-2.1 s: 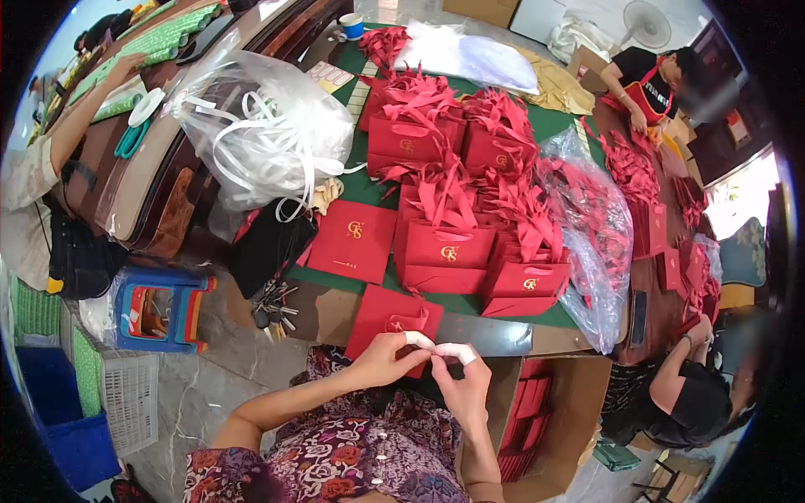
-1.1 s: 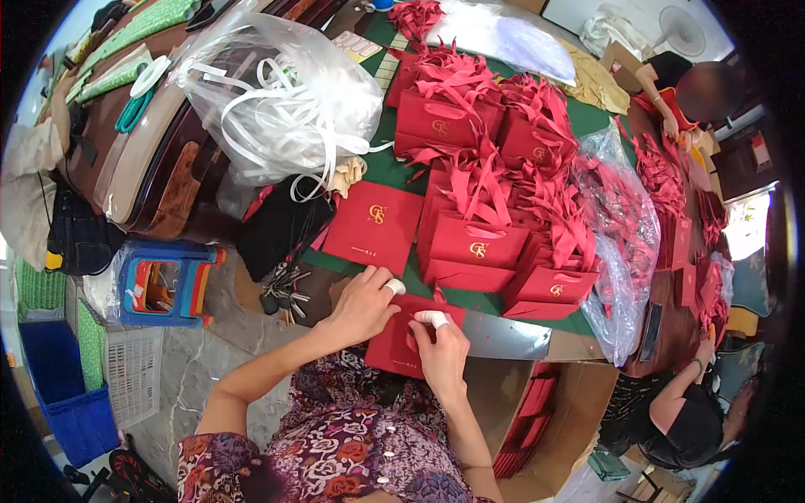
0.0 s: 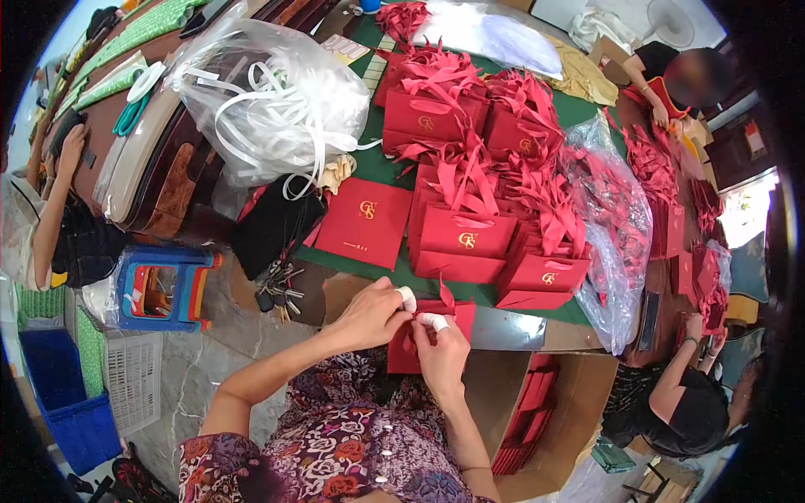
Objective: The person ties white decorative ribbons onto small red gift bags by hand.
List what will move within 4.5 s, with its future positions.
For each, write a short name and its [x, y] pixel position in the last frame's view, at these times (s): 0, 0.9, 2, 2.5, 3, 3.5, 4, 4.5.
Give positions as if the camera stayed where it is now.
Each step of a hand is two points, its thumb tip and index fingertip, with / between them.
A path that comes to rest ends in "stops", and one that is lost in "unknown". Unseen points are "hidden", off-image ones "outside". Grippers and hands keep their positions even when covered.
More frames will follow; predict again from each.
red gift bag with gold logo: [423, 337] [426, 345] [428, 353] [440, 347] [427, 382] [423, 344] [428, 326] [422, 328]
red ribbon handle: [440, 302] [423, 347] [434, 354] [453, 324] [487, 332] [454, 285] [414, 279] [417, 278]
left hand: [407, 317]/[405, 309] [419, 338]/[425, 334] [440, 316]/[435, 312] [439, 327]/[444, 306] [416, 367]/[422, 338] [411, 327]/[415, 298] [431, 374]/[443, 341] [409, 370]/[435, 345]
right hand: [416, 325]/[423, 318] [432, 326]/[429, 323] [455, 313]/[455, 302] [470, 316]/[464, 315] [517, 310]/[514, 306] [404, 397]/[430, 355] [428, 375]/[430, 362] [569, 308]/[571, 297]

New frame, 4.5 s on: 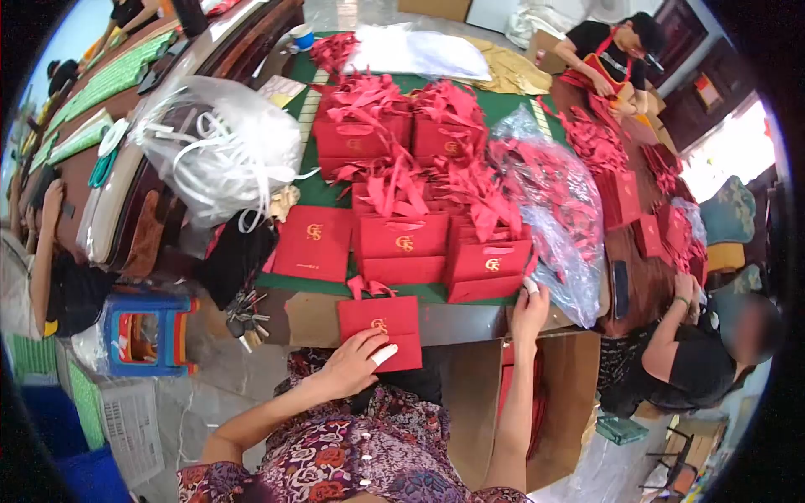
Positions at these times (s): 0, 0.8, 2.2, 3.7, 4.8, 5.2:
red gift bag with gold logo: [380, 332] [386, 334] [392, 339] [371, 341] [360, 350] [356, 337]
red ribbon handle: [531, 267] [474, 322] [466, 322] [417, 341] [374, 329] [373, 330]
left hand: [376, 374]/[394, 346] [386, 328]/[386, 300] [394, 331]/[393, 320] [352, 334]/[352, 325] [363, 339]/[360, 331] [345, 313]/[341, 295]
right hand: [525, 290]/[525, 280] [422, 339]/[424, 329] [408, 316]/[408, 309] [445, 365]/[447, 363] [372, 347]/[368, 335] [367, 337]/[369, 329]

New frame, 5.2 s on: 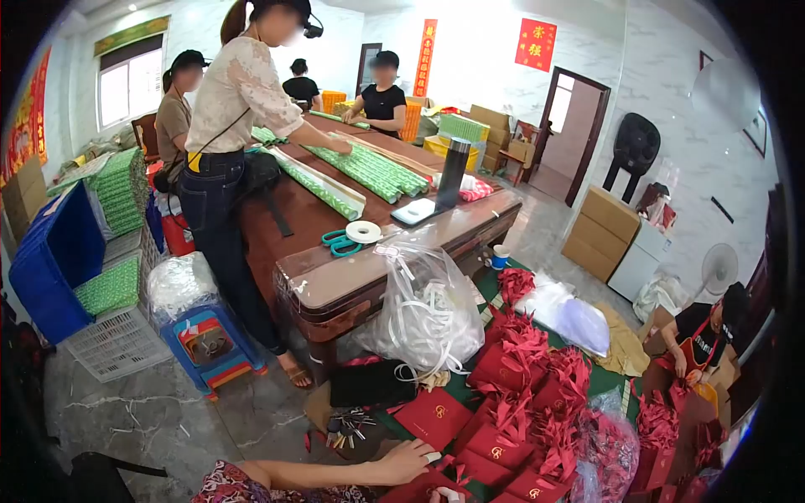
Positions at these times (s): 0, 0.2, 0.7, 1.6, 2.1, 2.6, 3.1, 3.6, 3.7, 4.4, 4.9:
red gift bag with gold logo: [425, 489] [423, 487] [422, 497] [431, 501] outside [433, 502] outside [441, 498] [440, 500] outside outside
left hand: [427, 471]/[436, 459] [419, 475]/[426, 465] [421, 486]/[424, 472] [430, 479]/[432, 477] [432, 485]/[434, 483] [433, 493]/[436, 486] [431, 498]/[430, 495] [440, 497]/[436, 488] [444, 494]/[438, 484] [443, 496]/[440, 490] [444, 496]/[438, 491]
right hand: [436, 493]/[443, 489] [436, 490]/[441, 487] [437, 488]/[440, 489] [431, 493]/[437, 493] [431, 492]/[436, 494] [437, 494]/[443, 489] [449, 492]/[448, 488] [464, 483]/[462, 481] [461, 485]/[461, 479] [462, 502]/[474, 495] [456, 497]/[459, 491]

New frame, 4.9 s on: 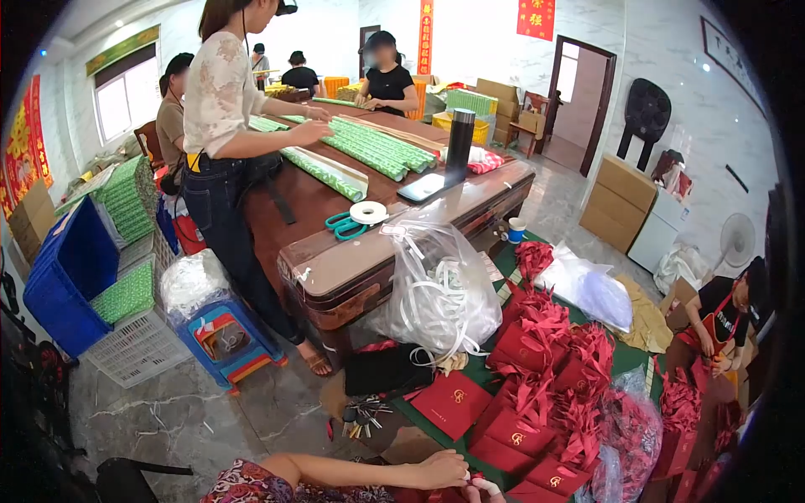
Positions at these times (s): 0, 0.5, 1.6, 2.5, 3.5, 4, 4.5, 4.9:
red gift bag with gold logo: [447, 497] [446, 494] outside outside [513, 446] stops
red ribbon handle: hidden hidden [489, 492] [482, 485] [535, 417] hidden hidden hidden
red ribbon handle: [475, 478] [475, 478] [490, 500] [486, 494] [532, 431] [524, 433] stops
left hand: [462, 485]/[456, 480] [463, 492]/[456, 482] [440, 500]/[450, 489] outside/[447, 490] [511, 438]/[517, 409] [438, 459]/[443, 428] [436, 430]/[456, 411] [432, 424]/[449, 409]
right hand: [473, 487]/[476, 480] [474, 487]/[476, 480] [518, 483]/[517, 482] [511, 471]/[512, 469] [489, 483]/[506, 468] [473, 482]/[498, 468] [474, 486]/[496, 472] [474, 487]/[493, 475]

